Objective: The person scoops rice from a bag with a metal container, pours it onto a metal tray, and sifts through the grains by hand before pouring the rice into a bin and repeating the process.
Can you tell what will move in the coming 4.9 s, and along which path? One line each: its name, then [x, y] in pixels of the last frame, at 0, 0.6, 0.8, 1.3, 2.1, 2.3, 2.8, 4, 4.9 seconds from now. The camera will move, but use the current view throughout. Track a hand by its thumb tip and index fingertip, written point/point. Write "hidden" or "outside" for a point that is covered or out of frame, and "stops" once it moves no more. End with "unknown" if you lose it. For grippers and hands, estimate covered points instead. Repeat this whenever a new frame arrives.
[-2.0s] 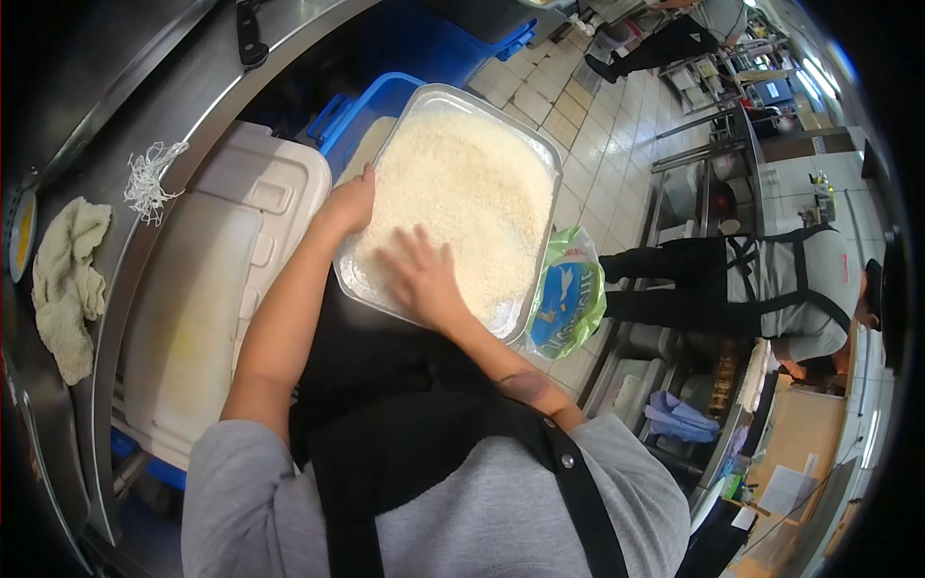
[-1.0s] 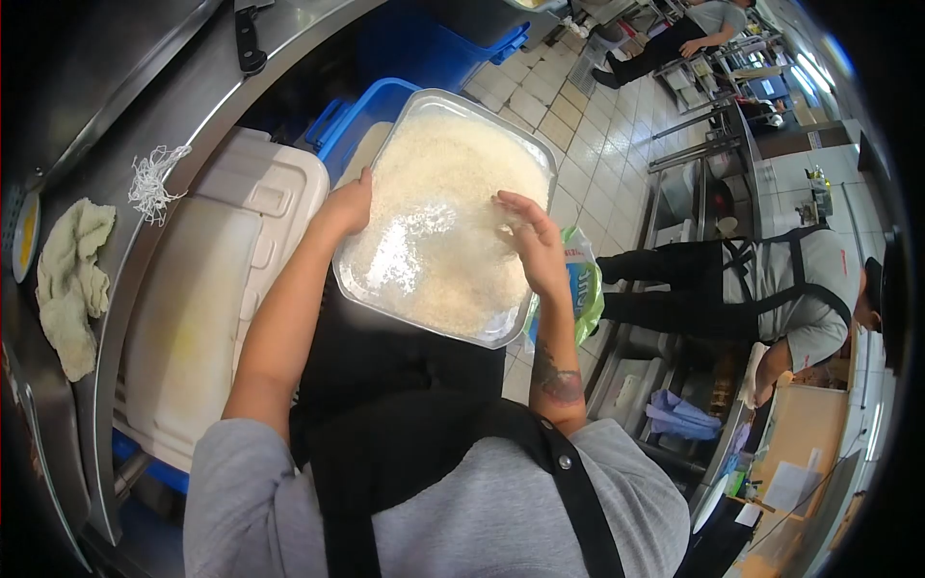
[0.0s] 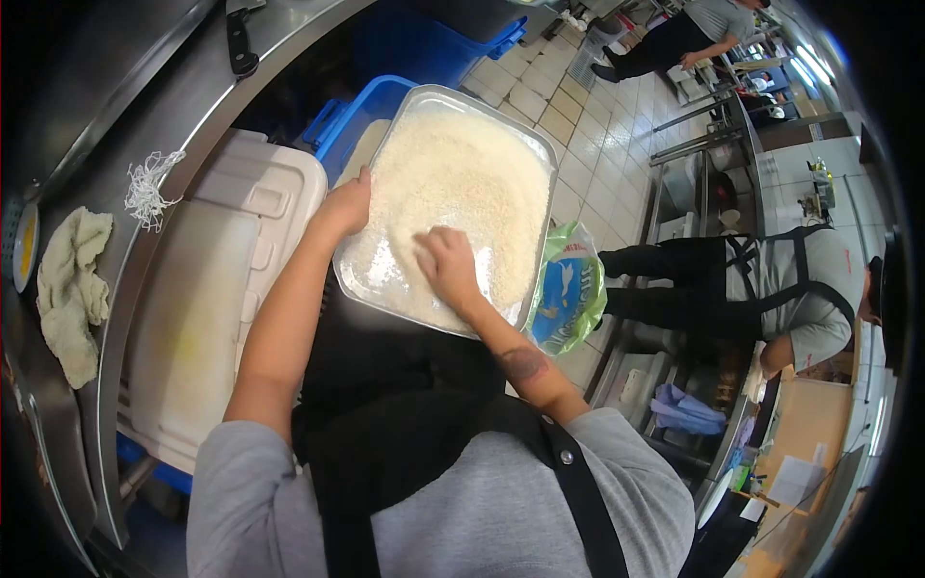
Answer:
right hand: [429, 254]/[425, 237] [514, 245]/[516, 222] [475, 267]/[492, 246] [499, 216]/[505, 193] [483, 178]/[475, 161] [423, 205]/[435, 187] [492, 218]/[476, 197] [427, 210]/[433, 186] [386, 167]/[395, 140]

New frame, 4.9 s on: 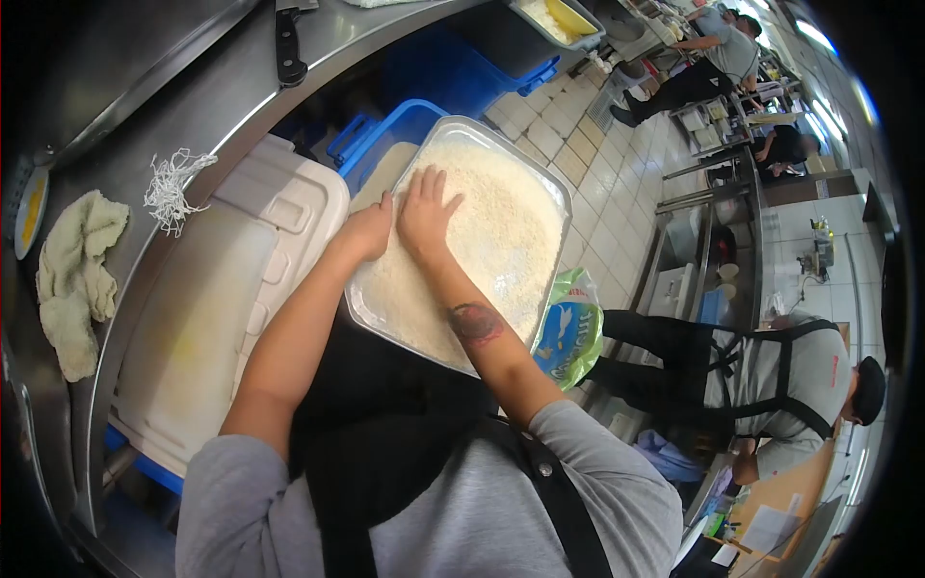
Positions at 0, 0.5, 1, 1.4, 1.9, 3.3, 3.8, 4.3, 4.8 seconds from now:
metal tray of rice: [460, 247] [463, 250] [464, 247] [473, 252] [514, 297] [514, 297] [479, 255] [471, 252] [468, 251]
left hand: [372, 227]/[383, 193] [371, 229]/[382, 189] [372, 227]/[383, 188] [381, 228]/[384, 191] [567, 488]/[585, 464] [576, 494]/[590, 475] [416, 217]/[417, 176] [403, 215]/[410, 186] [401, 219]/[410, 185]
right hand: [409, 195]/[422, 169] [472, 263]/[474, 246] [515, 232]/[520, 219] [453, 343]/[481, 295] [452, 334]/[480, 290] [451, 338]/[481, 292] [507, 251]/[534, 242] [490, 259]/[494, 252] [539, 252]/[539, 234]

